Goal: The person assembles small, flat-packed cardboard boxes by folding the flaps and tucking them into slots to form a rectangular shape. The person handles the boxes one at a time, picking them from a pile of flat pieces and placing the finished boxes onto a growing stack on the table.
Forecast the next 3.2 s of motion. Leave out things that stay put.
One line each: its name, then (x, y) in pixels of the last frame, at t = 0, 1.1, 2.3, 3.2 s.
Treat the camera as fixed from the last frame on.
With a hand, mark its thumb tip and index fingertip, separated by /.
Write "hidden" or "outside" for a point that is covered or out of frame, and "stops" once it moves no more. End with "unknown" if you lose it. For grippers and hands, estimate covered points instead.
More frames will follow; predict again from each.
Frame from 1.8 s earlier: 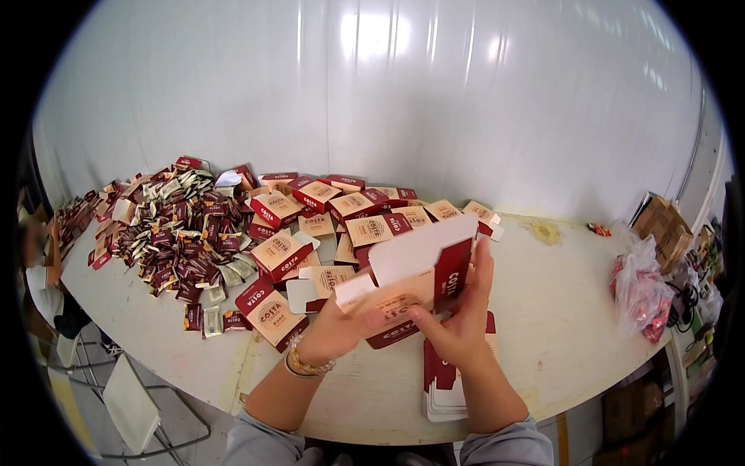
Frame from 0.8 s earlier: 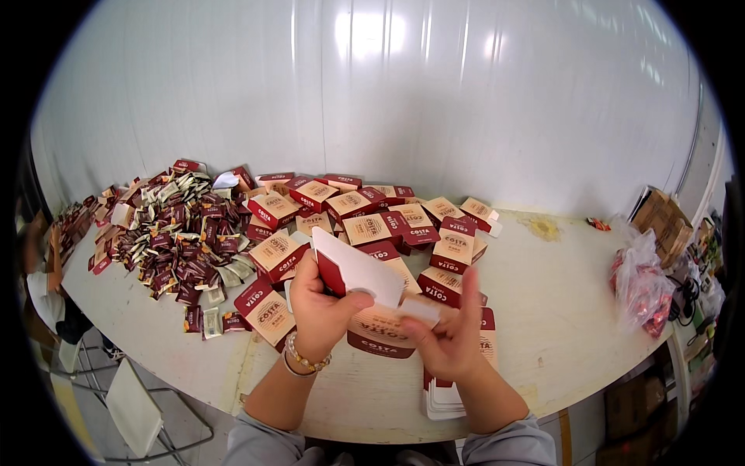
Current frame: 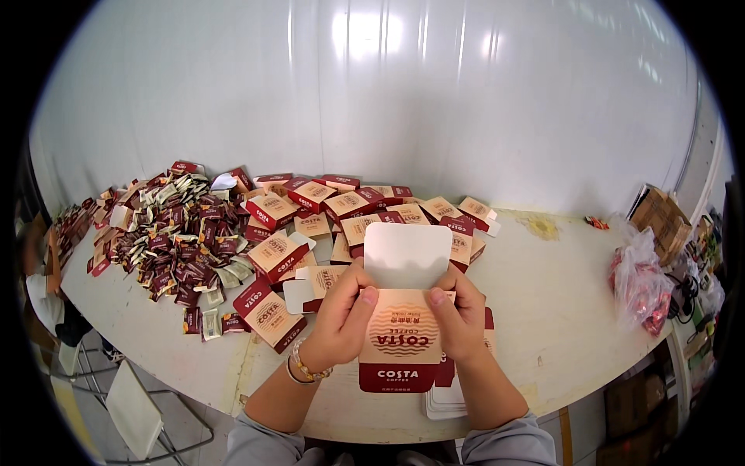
red and tan Costa carton: (403, 317) (413, 305) (403, 322) (289, 201)
left hand: (368, 293)/(384, 280) (407, 321)/(384, 247) (380, 297)/(391, 291) (438, 345)/(441, 308)
right hand: (426, 294)/(430, 303) (438, 288)/(449, 260) (421, 301)/(436, 304) (474, 256)/(492, 223)

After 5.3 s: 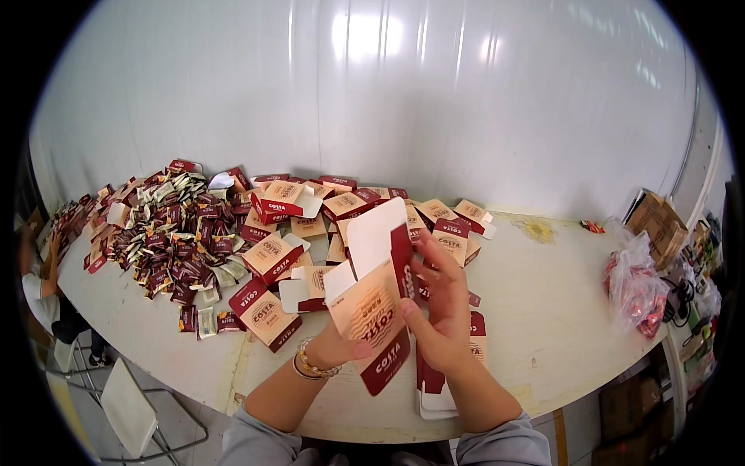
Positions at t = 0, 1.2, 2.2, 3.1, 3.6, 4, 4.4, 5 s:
red and tan Costa carton: (375, 297) (404, 319) (391, 300) (403, 303) (399, 317) (401, 317) (400, 327) (399, 328)
left hand: (378, 349)/(395, 264) (406, 393)/(411, 258) (378, 288)/(367, 256) (388, 303)/(377, 284) (396, 305)/(374, 269) (388, 307)/(368, 262) (376, 299)/(384, 282) (374, 295)/(381, 268)
right hand: (395, 307)/(420, 246) (396, 345)/(418, 310) (408, 307)/(430, 239) (408, 308)/(419, 290) (418, 322)/(434, 294) (415, 312)/(426, 289) (412, 307)/(416, 297) (407, 300)/(417, 292)

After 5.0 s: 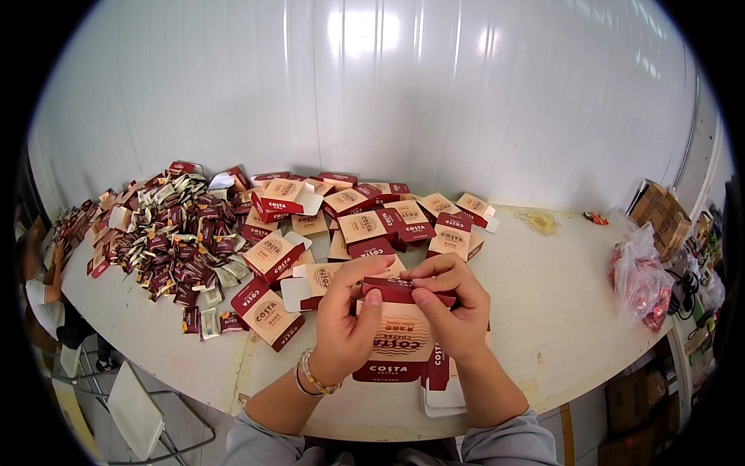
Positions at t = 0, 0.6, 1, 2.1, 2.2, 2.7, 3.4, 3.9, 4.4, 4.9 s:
red and tan Costa carton: (402, 326) (397, 337) (394, 332) (268, 198) (253, 194) (234, 236) stops
red and tan Costa carton: (446, 370) (446, 370) (446, 370) (446, 370) (446, 370) (462, 351) (338, 315) (351, 294) (376, 290) (364, 301)
left hand: (375, 293)/(381, 264) (373, 303)/(394, 283) (371, 291)/(384, 288) (319, 233)/(341, 228) (387, 283)/(396, 264) (443, 407)/(459, 377) (304, 270)/(318, 269) (399, 380)/(358, 234) (392, 353)/(396, 257) (385, 300)/(370, 251)
right hand: (409, 297)/(419, 289) (410, 305)/(415, 295) (399, 331)/(403, 304) (451, 259)/(481, 210) (456, 258)/(483, 211) (486, 258)/(512, 219) (391, 394)/(371, 272) (368, 379)/(403, 240) (386, 338)/(405, 263) (409, 313)/(433, 257)

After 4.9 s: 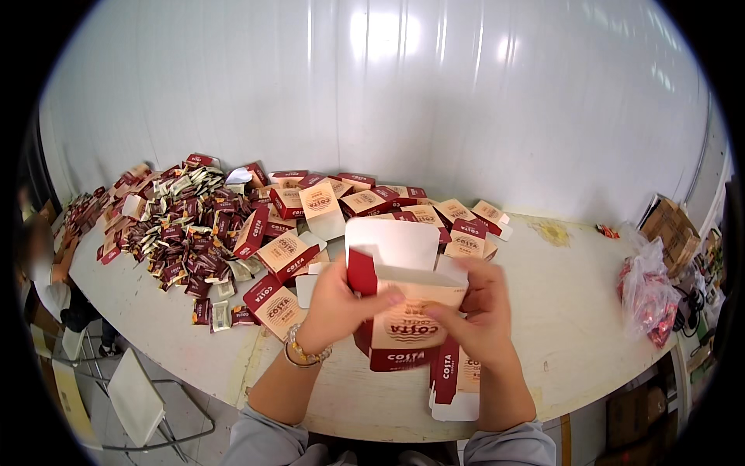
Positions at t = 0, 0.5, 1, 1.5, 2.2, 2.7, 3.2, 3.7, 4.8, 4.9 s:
red and tan Costa carton: (402, 297) (425, 284) (419, 305) (422, 318) (419, 326) (418, 327) (428, 303) (367, 188) (376, 192) (376, 192)
red and tan Costa carton: (460, 373) (460, 373) (460, 373) (460, 373) (460, 373) (460, 373) (460, 373) (460, 373) (413, 272) (411, 277)
left hand: (403, 302)/(390, 253) (403, 297)/(373, 236) (393, 300)/(391, 279) (406, 301)/(396, 274) (396, 295)/(400, 267) (396, 300)/(406, 296) (424, 318)/(419, 289) (427, 335)/(437, 291) (335, 252)/(348, 236) (322, 246)/(329, 225)
right hand: (425, 315)/(452, 261) (446, 288)/(475, 248) (436, 299)/(447, 278) (438, 312)/(454, 286) (433, 301)/(443, 284) (444, 301)/(448, 309) (471, 284)/(479, 268) (507, 271)/(535, 248) (472, 339)/(481, 259) (434, 372)/(421, 268)

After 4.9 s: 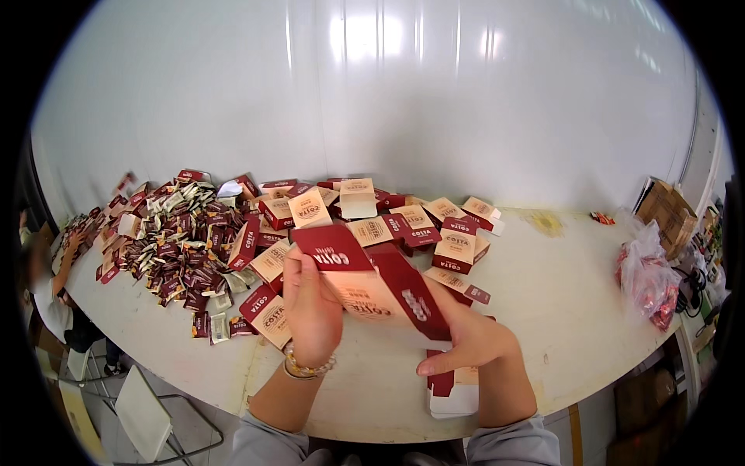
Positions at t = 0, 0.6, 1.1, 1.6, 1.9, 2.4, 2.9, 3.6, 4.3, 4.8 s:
red and tan Costa carton: (370, 280) (384, 295) (389, 314) (389, 321) (386, 320) (391, 312) (392, 304) (411, 295) (408, 324) (410, 320)
left hand: (304, 254)/(311, 233) (408, 351)/(381, 248) (398, 374)/(398, 258) (397, 372)/(400, 268) (388, 366)/(394, 270) (399, 355)/(399, 271) (370, 280)/(361, 252) (403, 313)/(373, 249) (399, 322)/(382, 286) (388, 309)/(375, 257)
right hand: (421, 371)/(402, 270) (365, 376)/(386, 253) (425, 310)/(404, 291) (426, 313)/(399, 303) (423, 313)/(397, 301) (430, 309)/(418, 303) (412, 312)/(399, 284) (419, 299)/(434, 264) (424, 328)/(443, 287) (419, 315)/(432, 283)

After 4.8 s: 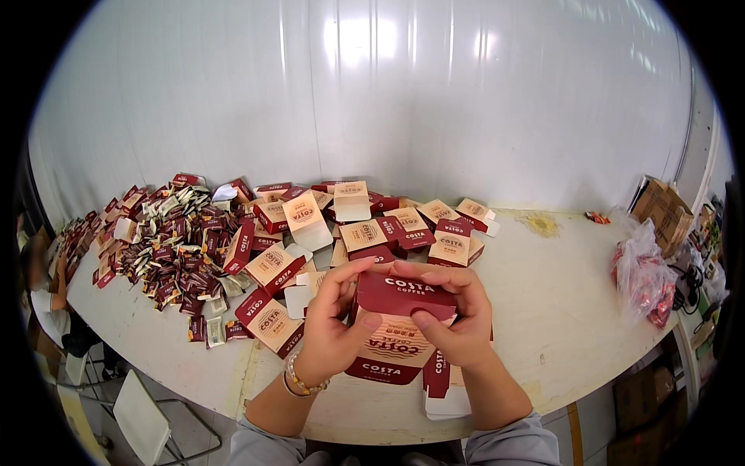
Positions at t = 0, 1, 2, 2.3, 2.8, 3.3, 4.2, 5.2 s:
red and tan Costa carton: (400, 323) (393, 336) (388, 334) (382, 326) (383, 323) (268, 202) (270, 209) (270, 209)
red and tan Costa carton: (448, 375) (448, 375) (448, 375) (448, 375) (448, 375) (448, 375) (388, 301) (393, 319)
left hand: (381, 311)/(367, 260) (363, 301)/(372, 286) (356, 291)/(353, 303) (350, 285)/(352, 273) (370, 309)/(368, 265) (396, 311)/(382, 272) (341, 274)/(351, 267) (394, 392)/(406, 276)
right hand: (411, 317)/(423, 286) (414, 299)/(414, 294) (390, 340)/(388, 306) (390, 321)/(394, 282) (413, 286)/(419, 273) (453, 264)/(455, 282) (471, 333)/(479, 265) (405, 318)/(409, 282)

